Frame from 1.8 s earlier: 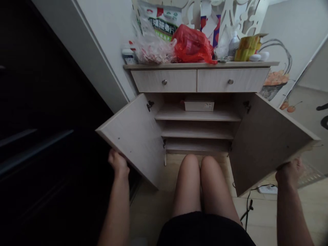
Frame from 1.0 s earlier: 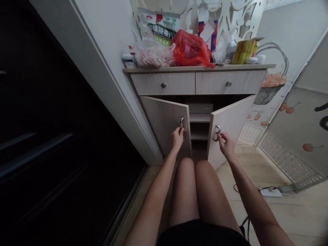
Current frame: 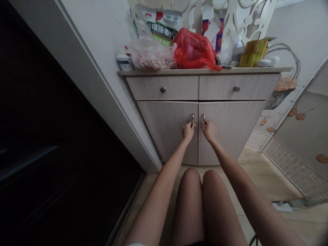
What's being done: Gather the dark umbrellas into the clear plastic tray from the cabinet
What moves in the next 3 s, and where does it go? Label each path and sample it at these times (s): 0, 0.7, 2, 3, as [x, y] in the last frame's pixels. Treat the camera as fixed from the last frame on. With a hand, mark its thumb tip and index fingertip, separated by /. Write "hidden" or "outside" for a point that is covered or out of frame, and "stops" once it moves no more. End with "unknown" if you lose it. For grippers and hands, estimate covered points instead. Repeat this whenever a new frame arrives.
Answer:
left hand: [194, 125]/[194, 126] [195, 122]/[195, 123] [187, 137]/[187, 129] [190, 129]/[191, 130]
right hand: [203, 122]/[203, 124] [202, 119]/[203, 121] [212, 137]/[211, 127] unknown

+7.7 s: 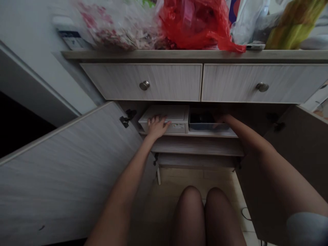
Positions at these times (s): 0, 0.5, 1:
navy patterned folded umbrella: [204, 118] [204, 115] [240, 123]
black folded umbrella: [206, 115] [207, 111] [242, 117]
right hand: [207, 122]/[205, 114] [210, 118]/[208, 107] [234, 120]/[249, 115]

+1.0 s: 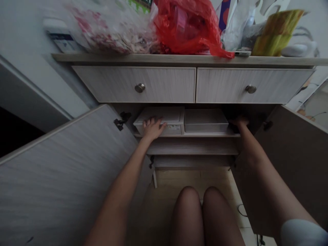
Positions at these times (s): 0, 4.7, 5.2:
white cardboard box: [160, 122] [96, 245] [96, 245]
navy patterned folded umbrella: [233, 123] [250, 143] [250, 143]
black folded umbrella: [235, 117] [260, 146] [260, 146]

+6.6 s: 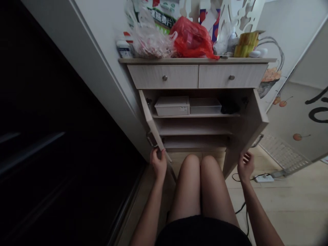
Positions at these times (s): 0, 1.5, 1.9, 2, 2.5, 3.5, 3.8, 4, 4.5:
light wood cabinet door: [155, 133] [125, 138] [161, 128] [165, 126] [171, 120] stops
light wood cabinet door: [247, 130] [269, 136] [243, 128] [235, 124] [221, 120] stops
left hand: [163, 150]/[160, 150] [104, 149]/[103, 152] [165, 139]/[162, 140] [177, 132]/[176, 133] [192, 117]/[192, 118] [193, 112]/[193, 113] stops
right hand: [241, 153]/[244, 152] [295, 144]/[294, 149] [243, 139]/[240, 139] [234, 135]/[231, 135] [202, 114]/[202, 115] [200, 109]/[201, 110] [200, 108]/[201, 110] [200, 108]/[201, 110] [199, 108]/[204, 110]

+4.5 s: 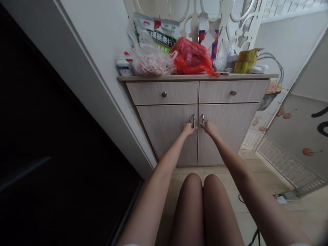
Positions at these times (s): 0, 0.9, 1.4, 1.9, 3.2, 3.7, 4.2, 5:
light wood cabinet door: [170, 133] [170, 133] [170, 133] [169, 133] [141, 161] [121, 161] [117, 157] [117, 157]
light wood cabinet door: [225, 132] [225, 132] [225, 132] [225, 133] [255, 151] [278, 153] stops
left hand: [197, 129]/[195, 130] [178, 125]/[185, 138] [187, 120]/[190, 130] [194, 122]/[195, 121] [120, 173]/[119, 168] [90, 175]/[89, 175] [123, 159]/[124, 153] [196, 123]/[199, 126]
right hand: [201, 123]/[206, 125] [222, 120]/[218, 134] [210, 119]/[209, 128] [203, 122]/[203, 122] [272, 163]/[270, 159] [314, 172]/[318, 176] [287, 153]/[282, 144] [222, 123]/[221, 124]

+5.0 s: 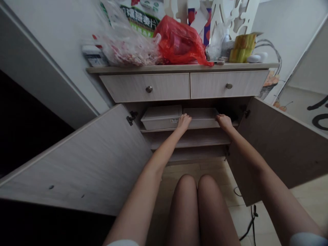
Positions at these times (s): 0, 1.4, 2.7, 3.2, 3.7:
clear plastic tray: [202, 118] [199, 173] stops
navy patterned folded umbrella: [227, 113] [227, 113] [219, 118] [204, 153] [195, 164]
left hand: [189, 121]/[192, 123] [171, 180]/[169, 170] [171, 181]/[172, 172] stops
right hand: [216, 120]/[216, 120] [221, 186]/[221, 181] [220, 125]/[223, 123] [219, 157]/[215, 149] [213, 165]/[210, 159]

